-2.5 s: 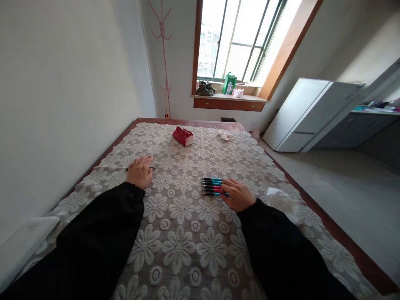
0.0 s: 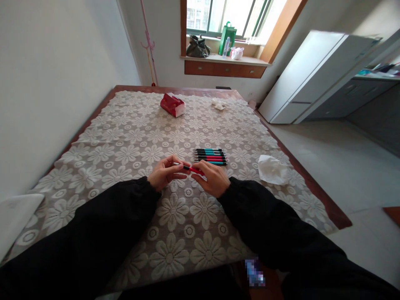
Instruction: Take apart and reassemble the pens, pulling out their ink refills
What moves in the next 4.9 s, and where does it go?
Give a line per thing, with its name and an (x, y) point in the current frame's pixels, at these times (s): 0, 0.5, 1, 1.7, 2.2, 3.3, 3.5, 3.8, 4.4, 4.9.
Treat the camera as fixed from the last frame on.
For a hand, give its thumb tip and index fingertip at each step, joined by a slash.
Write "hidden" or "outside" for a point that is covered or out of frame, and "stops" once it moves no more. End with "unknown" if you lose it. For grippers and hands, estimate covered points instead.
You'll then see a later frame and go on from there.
red pen barrel: (198, 171) (197, 176) (195, 176) (195, 176) (192, 179) (193, 175) (194, 175) (193, 174) (194, 174) (196, 172)
black pen grip section: (186, 167) (188, 174) (190, 175) (188, 174) hidden (186, 175) (186, 176) (186, 175) stops
left hand: (185, 167)/(179, 167) (191, 177)/(190, 174) (189, 177)/(189, 178) (190, 176)/(188, 177) (189, 177)/(183, 186) (191, 176)/(189, 175) (191, 176)/(190, 174) (191, 175)/(189, 176) (192, 177)/(191, 171) (188, 172)/(187, 175)
right hand: (191, 174)/(191, 172) (194, 176)/(198, 178) (193, 176)/(198, 178) (193, 176)/(196, 176) (191, 181)/(196, 180) (192, 176)/(193, 175) (193, 177)/(193, 174) (191, 177)/(193, 175) (195, 176)/(192, 174) (195, 172)/(195, 173)

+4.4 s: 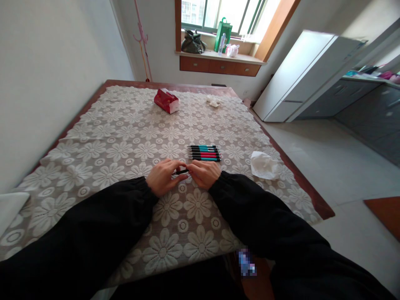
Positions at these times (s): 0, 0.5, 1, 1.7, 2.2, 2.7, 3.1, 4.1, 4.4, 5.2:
red pen barrel: (189, 170) (190, 169) hidden hidden hidden hidden hidden hidden hidden (203, 167)
left hand: (186, 173)/(185, 168) (183, 168)/(182, 171) (177, 163)/(178, 166) (179, 169)/(180, 168) (178, 165)/(181, 165) (179, 169)/(183, 167) (180, 170)/(183, 170) (175, 169)/(183, 170) (176, 166)/(183, 169) (179, 167)/(182, 169)
right hand: (189, 172)/(187, 170) (190, 168)/(190, 170) (197, 168)/(197, 169) (199, 170)/(198, 170) (189, 174)/(194, 172) (192, 173)/(196, 168) (195, 171)/(198, 169) (200, 166)/(195, 169) (200, 167)/(195, 168) (200, 166)/(201, 165)

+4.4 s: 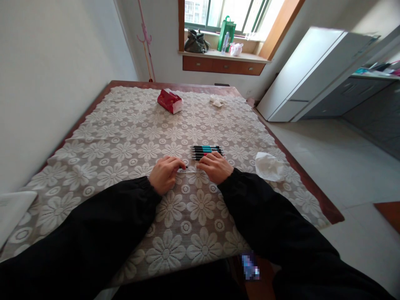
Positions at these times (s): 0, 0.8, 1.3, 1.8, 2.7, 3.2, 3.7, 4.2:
red pen barrel: hidden (206, 168) (202, 166) (194, 177) (196, 178) (194, 178) (191, 191) (191, 191)
left hand: (179, 167)/(186, 170) (182, 168)/(185, 169) (182, 169)/(186, 169) (187, 174)/(189, 173) (189, 179)/(189, 178) (186, 178)/(186, 178) (183, 171)/(184, 172) (170, 174)/(180, 172)
right hand: (204, 167)/(198, 169) (203, 166)/(204, 166) (204, 167)/(199, 166) (194, 181)/(190, 177) (195, 180)/(193, 179) (196, 178)/(195, 178) (202, 164)/(200, 167) (200, 170)/(198, 169)

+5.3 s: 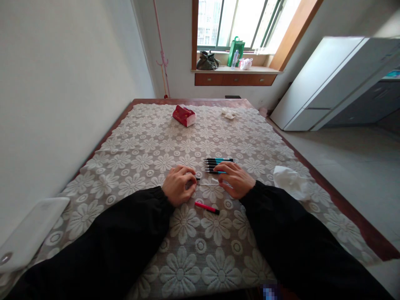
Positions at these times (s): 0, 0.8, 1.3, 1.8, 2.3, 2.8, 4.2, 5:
thin white ink refill: (208, 185) (206, 186) (208, 179) (209, 182) (209, 180) (206, 175) (205, 184) (206, 178)
left hand: (195, 184)/(196, 185) (194, 180)/(199, 176) (193, 179)/(196, 178) (199, 183)/(202, 181) (195, 181)/(199, 179) (193, 177)/(196, 175) (205, 194)/(205, 187) (201, 184)/(201, 185)
right hand: (221, 183)/(219, 184) (211, 186)/(210, 186) (217, 179)/(215, 180) (212, 181)/(211, 182) (214, 180)/(213, 181) (221, 181)/(215, 177) (207, 191)/(206, 191) (204, 205)/(212, 198)

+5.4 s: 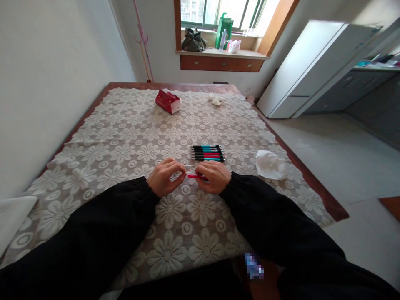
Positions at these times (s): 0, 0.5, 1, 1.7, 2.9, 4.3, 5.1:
red pen barrel: (196, 177) (195, 173) (196, 172) (193, 175) (205, 162) (204, 165) (207, 162)
left hand: (184, 175)/(186, 175) (184, 177)/(185, 178) (183, 176)/(184, 177) (186, 177)/(188, 175) (178, 170)/(183, 163) stops
right hand: (196, 179)/(197, 178) (196, 174)/(195, 174) (199, 174)/(197, 174) (195, 175)/(191, 175) (204, 162)/(206, 155) (201, 166)/(200, 160) (208, 161)/(202, 162)

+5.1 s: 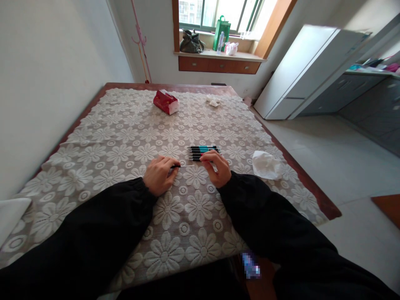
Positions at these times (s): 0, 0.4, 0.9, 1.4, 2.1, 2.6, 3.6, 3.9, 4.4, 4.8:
red pen barrel: (205, 163) (204, 162) (200, 164) (198, 166) (190, 170) stops
right hand: (205, 162)/(200, 162) (201, 162)/(198, 161) (198, 164)/(195, 165) (195, 167)/(193, 168) (189, 170)/(186, 171) (188, 171)/(188, 171) (186, 173)/(188, 174) (186, 174)/(187, 169) (186, 173)/(187, 173) (188, 170)/(190, 170)

